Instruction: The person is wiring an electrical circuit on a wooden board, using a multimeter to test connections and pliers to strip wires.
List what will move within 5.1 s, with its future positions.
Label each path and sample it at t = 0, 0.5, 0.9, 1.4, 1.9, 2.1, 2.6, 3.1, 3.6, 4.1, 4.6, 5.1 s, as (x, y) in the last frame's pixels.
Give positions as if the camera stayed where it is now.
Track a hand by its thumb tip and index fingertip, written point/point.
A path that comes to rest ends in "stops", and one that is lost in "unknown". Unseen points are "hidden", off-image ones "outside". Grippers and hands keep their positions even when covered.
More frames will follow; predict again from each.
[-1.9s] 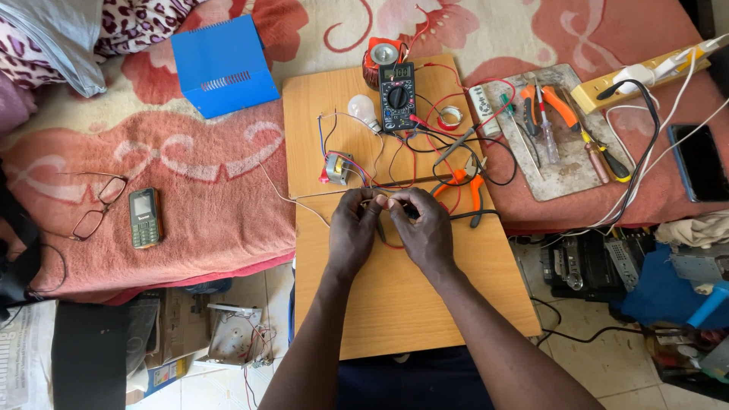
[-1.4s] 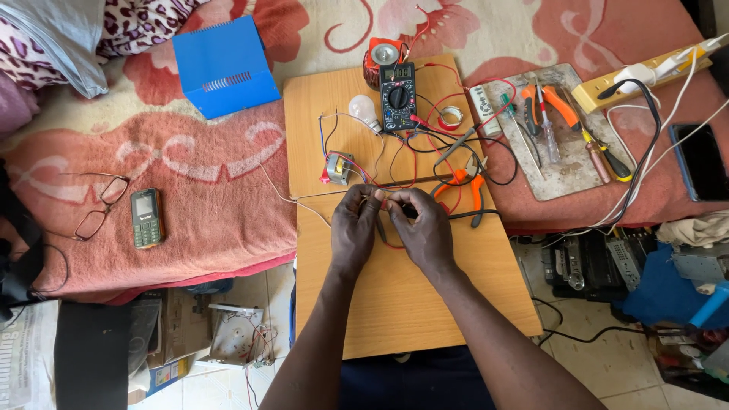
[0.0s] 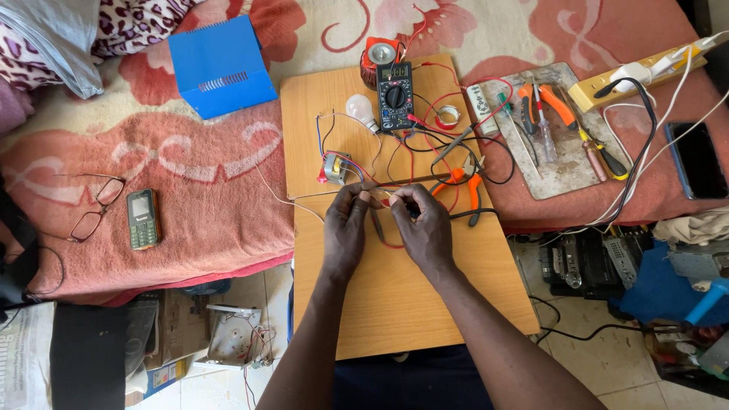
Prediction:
black multimeter probe: (411, 208) (399, 210) (396, 211) (396, 210) (391, 202) (389, 199) (389, 199) (391, 198) (387, 202) (389, 202) (392, 183) (394, 173)
left hand: (366, 191)/(375, 185) (375, 198)/(373, 194) (376, 199)/(376, 199) (378, 201)/(377, 203) (378, 195)/(376, 195) (378, 193)/(375, 194) (380, 193)/(377, 194) (384, 192)/(382, 193) (373, 183)/(371, 178) (375, 188)/(372, 190) (371, 181)/(370, 182) (363, 163)/(365, 162)
right hand: (394, 198)/(393, 198) (408, 191)/(401, 192) (405, 193)/(401, 193) (405, 192)/(400, 193) (398, 184)/(396, 184) (396, 180)/(393, 181) (396, 182)/(393, 183) (396, 181)/(393, 181) (390, 183)/(386, 184) (391, 201)/(388, 187) (396, 188)/(392, 168) (396, 176)/(395, 164)

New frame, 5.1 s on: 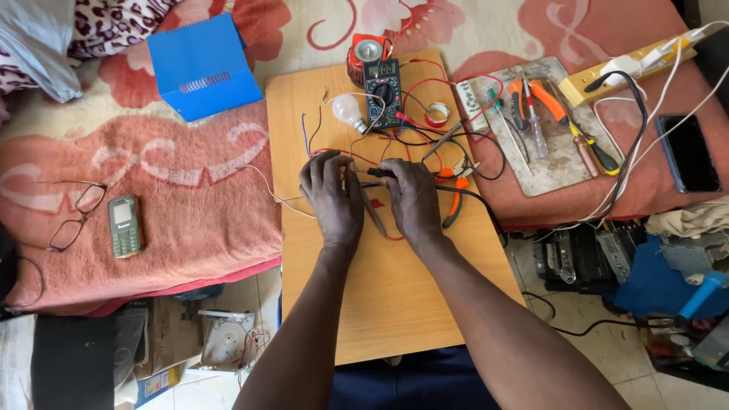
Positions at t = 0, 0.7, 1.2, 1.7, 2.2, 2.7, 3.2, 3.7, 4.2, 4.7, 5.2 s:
left hand: (349, 164)/(351, 164) (361, 168)/(362, 168) (361, 170)/(363, 170) (361, 172)/(362, 170) (363, 172)/(366, 172) (359, 168)/(362, 167) (360, 162)/(358, 168) (365, 164)/(360, 172) (366, 165)/(360, 172) (357, 162)/(358, 166) (360, 175)/(359, 173)

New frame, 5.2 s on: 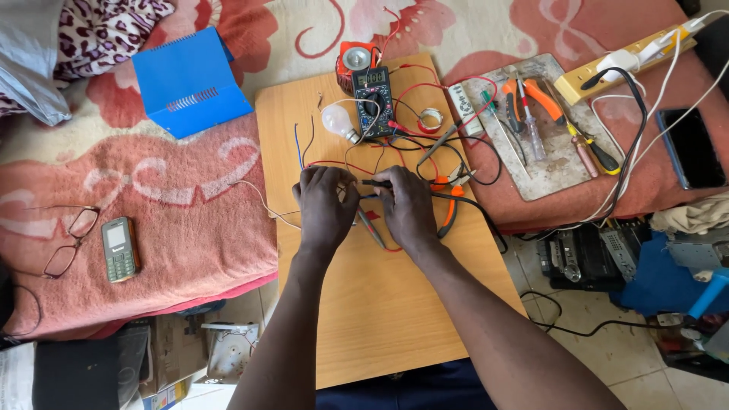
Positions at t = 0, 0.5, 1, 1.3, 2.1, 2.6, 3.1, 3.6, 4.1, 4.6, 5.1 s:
thin white wire: (278, 216) (278, 215) (278, 215) (277, 215) (280, 214) (278, 217) (288, 211) (291, 218) (305, 233) stops
black multimeter probe: (377, 183) (377, 184) (380, 182) (379, 184) (378, 188) (379, 182) (378, 172) (375, 183) (369, 202) stops
left hand: (353, 187)/(352, 185) (352, 182)/(352, 181) (357, 181)/(354, 182) (356, 184)/(356, 183) (355, 188)/(355, 187) (344, 207)/(345, 207) (327, 211)/(330, 218) (353, 208)/(354, 229) (346, 196)/(339, 187) (348, 201)/(332, 188) (352, 199)/(335, 183)
right hand: (377, 186)/(377, 179) (376, 185)/(376, 178) (376, 185)/(377, 178) (377, 186)/(376, 179) (374, 191)/(377, 183) (380, 188)/(378, 176) (384, 180)/(381, 164) (377, 189)/(378, 173) (374, 210)/(371, 193) (366, 208)/(368, 195) (367, 207)/(370, 196)

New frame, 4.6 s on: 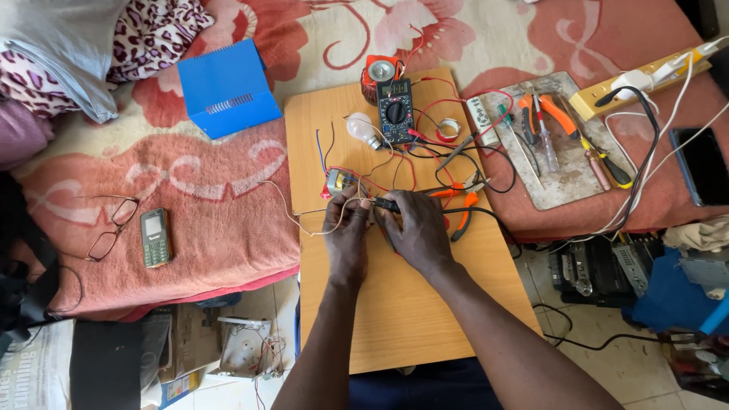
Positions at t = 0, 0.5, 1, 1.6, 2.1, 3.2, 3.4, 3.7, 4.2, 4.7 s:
thin white wire: (325, 231) (327, 230) (327, 229) (332, 233) (335, 224) (269, 218) (272, 221) (357, 229) (363, 237) (351, 248)
left hand: (368, 202)/(354, 190) (372, 201)/(356, 186) (369, 206)/(366, 198) (364, 202)/(360, 200) (390, 210)/(375, 226) (272, 177)/(291, 166) (286, 173)/(306, 176) (375, 214)/(378, 224) (375, 223)/(378, 236) (378, 222)/(374, 212)
right hand: (385, 210)/(387, 198) (386, 209)/(388, 199) (383, 214)/(388, 203) (381, 221)/(382, 209) (384, 204)/(385, 196) (397, 206)/(387, 199) (398, 205)/(387, 199) (399, 203)/(388, 198) (393, 210)/(388, 201) (382, 218)/(380, 216)

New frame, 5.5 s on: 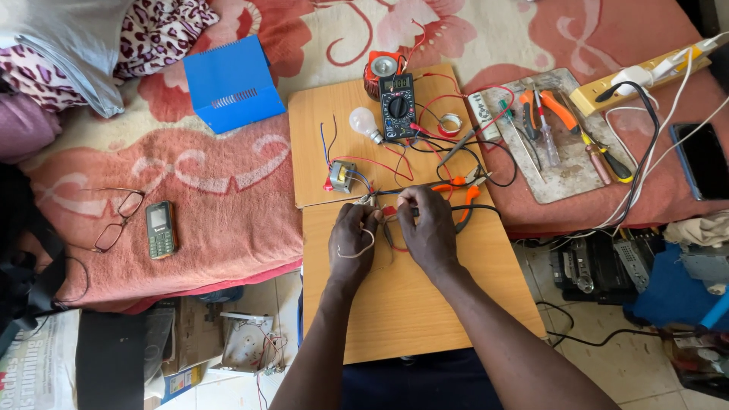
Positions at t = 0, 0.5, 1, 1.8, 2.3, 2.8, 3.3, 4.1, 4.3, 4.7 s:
right hand: (403, 201)/(401, 198) (388, 209)/(385, 202) (391, 212)/(387, 207) (390, 211)/(385, 206) (387, 212)/(377, 201) (390, 214)/(386, 209) (386, 214)/(381, 205) (391, 215)/(389, 215) (393, 209)/(390, 209) (385, 214)/(379, 200)

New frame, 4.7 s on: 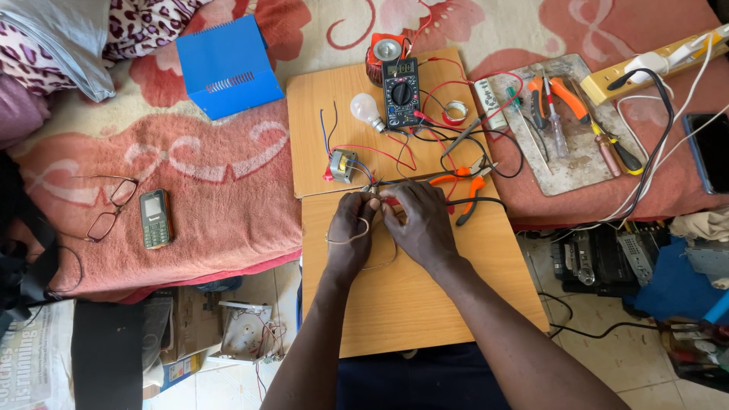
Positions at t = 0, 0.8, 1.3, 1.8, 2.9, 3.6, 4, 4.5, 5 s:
thin white wire: (364, 233) (365, 231) (363, 231) (368, 231) (365, 222) (365, 224) (372, 226) (372, 225) (366, 214)
right hand: (387, 205)/(381, 190) (390, 196)/(393, 204) (387, 198)/(386, 189) (390, 201)/(385, 184) (387, 201)/(374, 183) (386, 203)/(381, 193) (393, 197)/(384, 191) (395, 197)/(383, 179) (390, 197)/(384, 187)

